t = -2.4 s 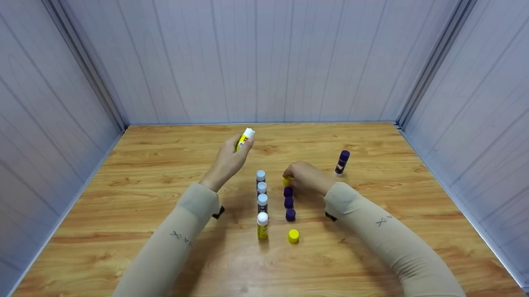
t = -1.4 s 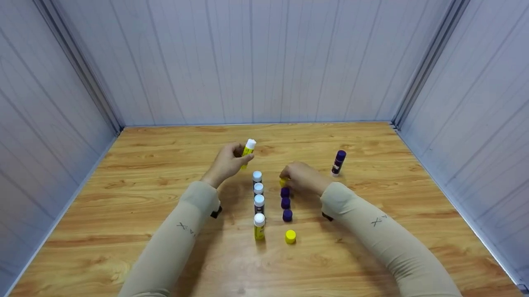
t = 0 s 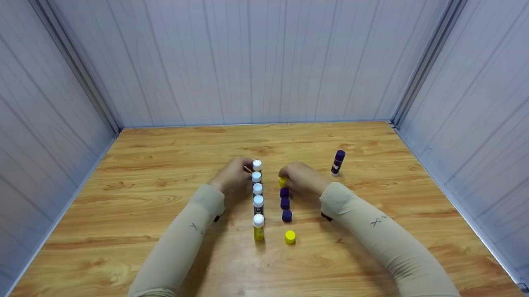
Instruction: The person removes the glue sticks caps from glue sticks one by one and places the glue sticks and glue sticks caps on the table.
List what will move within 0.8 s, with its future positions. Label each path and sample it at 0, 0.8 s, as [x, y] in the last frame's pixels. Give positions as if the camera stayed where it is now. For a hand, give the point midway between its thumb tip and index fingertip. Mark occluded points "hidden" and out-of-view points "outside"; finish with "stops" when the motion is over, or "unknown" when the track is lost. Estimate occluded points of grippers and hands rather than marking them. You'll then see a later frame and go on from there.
right hand: [280, 179] [286, 163]

